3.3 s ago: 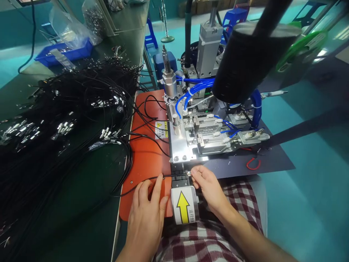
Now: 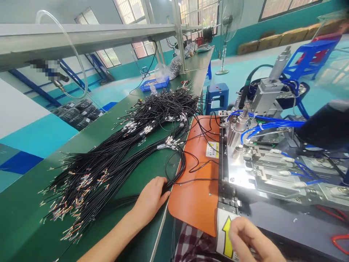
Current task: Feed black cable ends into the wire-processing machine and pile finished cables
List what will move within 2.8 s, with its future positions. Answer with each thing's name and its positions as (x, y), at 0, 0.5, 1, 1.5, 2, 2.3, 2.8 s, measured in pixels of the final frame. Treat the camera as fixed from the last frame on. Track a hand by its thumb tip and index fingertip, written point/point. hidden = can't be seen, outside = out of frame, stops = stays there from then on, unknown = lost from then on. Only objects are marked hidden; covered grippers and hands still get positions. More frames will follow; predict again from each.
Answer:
black cable with metal connector: hidden (165, 189) (164, 191) (173, 188) (191, 187) (210, 185) (204, 203)
looped bundle of black cables: (176, 177) (173, 170) (173, 165) (175, 168) (178, 145) (185, 157) (187, 160)
left hand: (167, 190)/(168, 188) (170, 182)/(164, 183) (172, 175)/(167, 176) (181, 183)/(175, 180) (185, 150)/(174, 153) (191, 169)/(182, 166) (197, 142)/(203, 137)

